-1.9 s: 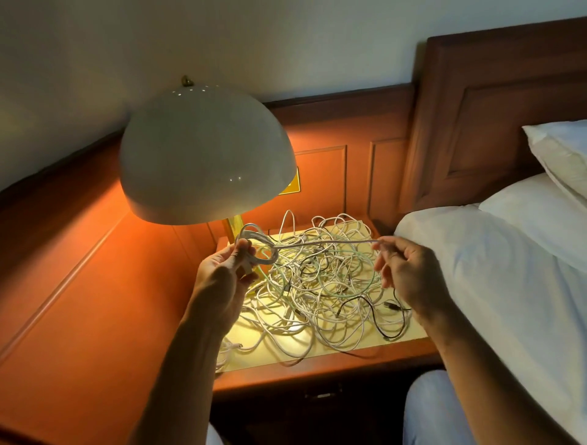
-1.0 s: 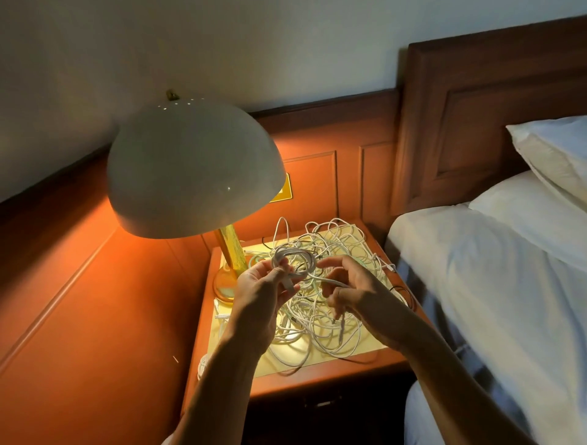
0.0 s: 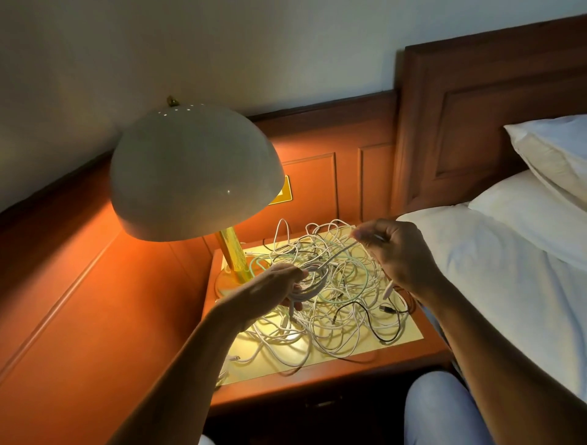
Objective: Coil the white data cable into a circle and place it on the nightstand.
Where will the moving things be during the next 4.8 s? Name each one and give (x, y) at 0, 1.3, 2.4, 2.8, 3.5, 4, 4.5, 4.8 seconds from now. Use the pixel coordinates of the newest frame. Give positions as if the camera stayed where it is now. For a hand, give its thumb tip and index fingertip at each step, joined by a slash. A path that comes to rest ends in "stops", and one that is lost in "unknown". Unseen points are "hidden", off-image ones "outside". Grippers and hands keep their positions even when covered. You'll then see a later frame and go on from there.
white data cable: (310, 280) (302, 245) (306, 237) (312, 253) (282, 237) (292, 241) (303, 246) (301, 247)
left hand: (306, 268)/(300, 282) (291, 243)/(301, 245) (302, 235)/(311, 232) (314, 241)/(313, 249) (272, 243)/(275, 241) (282, 244)/(287, 243) (295, 248)/(295, 248) (295, 249)/(297, 251)
right hand: (354, 233)/(349, 232) (348, 236)/(341, 227) (317, 231)/(304, 253) (315, 255)/(313, 255) (363, 213)/(354, 210) (325, 266)/(326, 259) (335, 238)/(331, 236) (333, 246)/(325, 250)

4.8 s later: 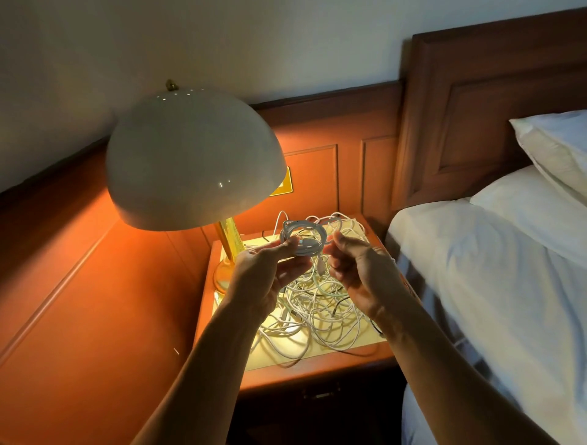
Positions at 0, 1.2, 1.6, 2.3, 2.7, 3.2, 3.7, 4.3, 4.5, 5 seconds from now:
white data cable: (304, 239) (307, 264) (300, 260) (288, 262) (275, 298) (214, 328) (192, 323) (212, 325) stops
tangled pile of cables: (326, 284) (326, 284) (326, 284) (326, 284) (326, 284) (326, 284) (316, 278) (327, 273) (328, 273) (319, 272)
left hand: (298, 241)/(299, 243) (303, 262)/(302, 266) (292, 263)/(292, 253) (279, 260)/(284, 262) (272, 293)/(278, 295) (210, 323)/(209, 325) (187, 321)/(187, 323) (206, 320)/(207, 321) (208, 319)/(208, 321) (210, 310)/(214, 306)
right hand: (336, 238)/(327, 242) (315, 260)/(308, 248) (312, 258)/(313, 245) (341, 244)/(342, 235) (299, 292)/(293, 280) (240, 319)/(236, 312) (236, 358)/(231, 311) (266, 321)/(268, 299) (274, 315)/(275, 296) (275, 311)/(268, 289)

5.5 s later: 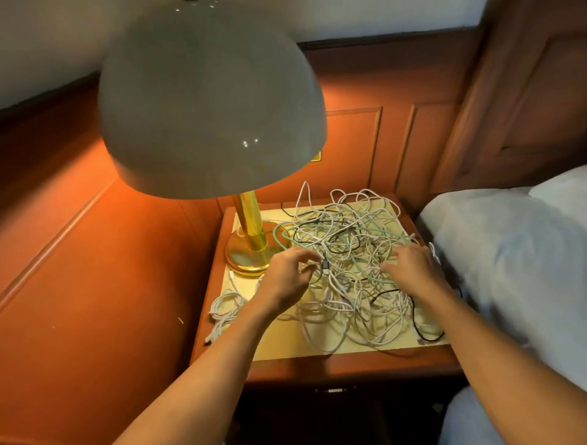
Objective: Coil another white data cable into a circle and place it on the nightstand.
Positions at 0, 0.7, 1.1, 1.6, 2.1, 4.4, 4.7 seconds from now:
off-white data cable: hidden (388, 191) (396, 156) (410, 136) (429, 24) (369, 78) (374, 132)
tangled pile of cables: (354, 261) (366, 265) (362, 251) (360, 255) (356, 267) stops
left hand: (314, 264)/(320, 257) (376, 190)/(378, 181) (379, 147)/(379, 148) (366, 143)/(369, 141) (401, 46)/(391, 78) (345, 80)/(359, 109) (346, 127)/(367, 150)
right hand: (381, 264)/(392, 263) (397, 198)/(393, 186) (397, 176)/(398, 163) (430, 126)/(424, 110) outside/(458, 15) unknown

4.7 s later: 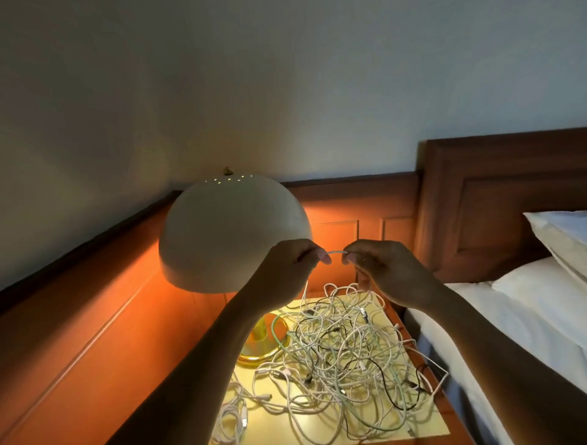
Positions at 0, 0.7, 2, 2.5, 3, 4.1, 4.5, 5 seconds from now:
off-white data cable: (334, 252) (284, 315) (299, 301) (326, 343) (324, 332) (340, 353) (339, 354) (311, 318)
left hand: (317, 249)/(329, 263) (275, 297)/(285, 285) (298, 300)/(306, 289) (321, 348)/(333, 352) (321, 331)/(333, 326) (328, 356)/(351, 357) (324, 352)/(352, 357) (301, 325)/(319, 302)
right hand: (352, 255)/(345, 266) (321, 366)/(313, 363) (317, 327)/(315, 330) (332, 328)/(331, 327) (338, 342)/(327, 338) (352, 333)/(353, 326) (358, 329)/(357, 322) (343, 355)/(335, 339)

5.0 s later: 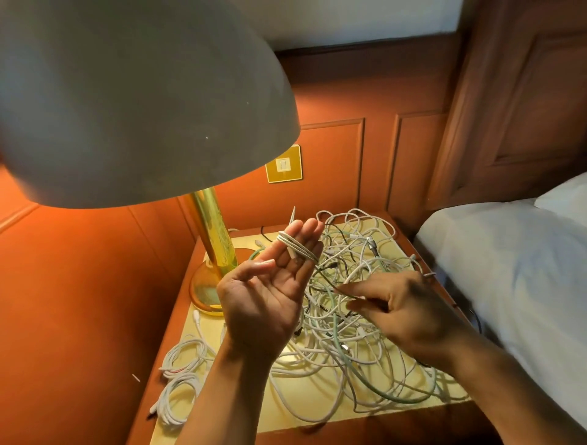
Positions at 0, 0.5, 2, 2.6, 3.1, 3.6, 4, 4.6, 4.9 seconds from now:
off-white data cable: (298, 248) (306, 260) (296, 251) (316, 271) (342, 304) (315, 270) (317, 273) (348, 293) (345, 304)
left hand: (280, 259)/(310, 223) (291, 267)/(317, 244) (284, 268)/(302, 229) (310, 308)/(335, 261) (328, 325)/(355, 320) (312, 285)/(332, 261) (297, 249)/(307, 258) (343, 268)/(352, 295) (341, 271)/(350, 300)
right hand: (349, 300)/(336, 278) (353, 292)/(353, 281) (337, 308)/(328, 299) (346, 308)/(338, 297) (400, 249)/(392, 238) (360, 286)/(348, 269) (350, 295)/(334, 295) (358, 291)/(354, 313) (363, 295)/(354, 315)

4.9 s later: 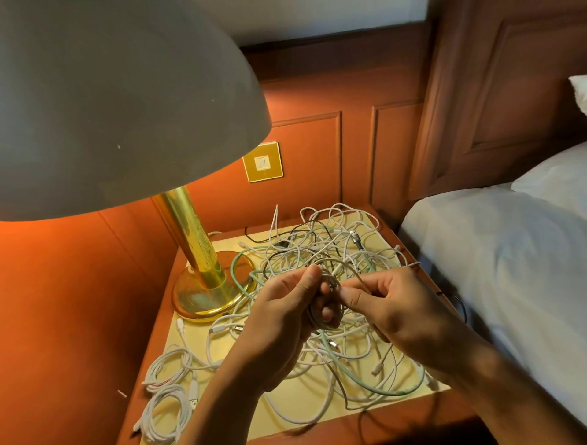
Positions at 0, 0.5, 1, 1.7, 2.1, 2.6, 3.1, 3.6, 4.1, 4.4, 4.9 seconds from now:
off-white data cable: (327, 301) (323, 292) (331, 290) (304, 276) (331, 290) (345, 295) (341, 298) (334, 293) (327, 287) (305, 278) (310, 283)
left hand: (320, 268)/(331, 296) (314, 257)/(326, 288) (316, 257)/(327, 292) (288, 262)/(301, 284) (314, 274)/(330, 291) (328, 273)/(340, 300) (324, 279)/(337, 304) (321, 277)/(338, 287) (316, 271)/(321, 293) (294, 266)/(304, 286) (298, 272)/(313, 293)
right hand: (344, 291)/(337, 311) (330, 282)/(327, 299) (343, 282)/(335, 287) (362, 286)/(351, 277) (382, 252)/(373, 243) (370, 255)/(360, 252) (359, 268)/(344, 263) (353, 260)/(335, 274) (354, 287)/(342, 268) (429, 231)/(413, 233) (371, 285)/(365, 278)

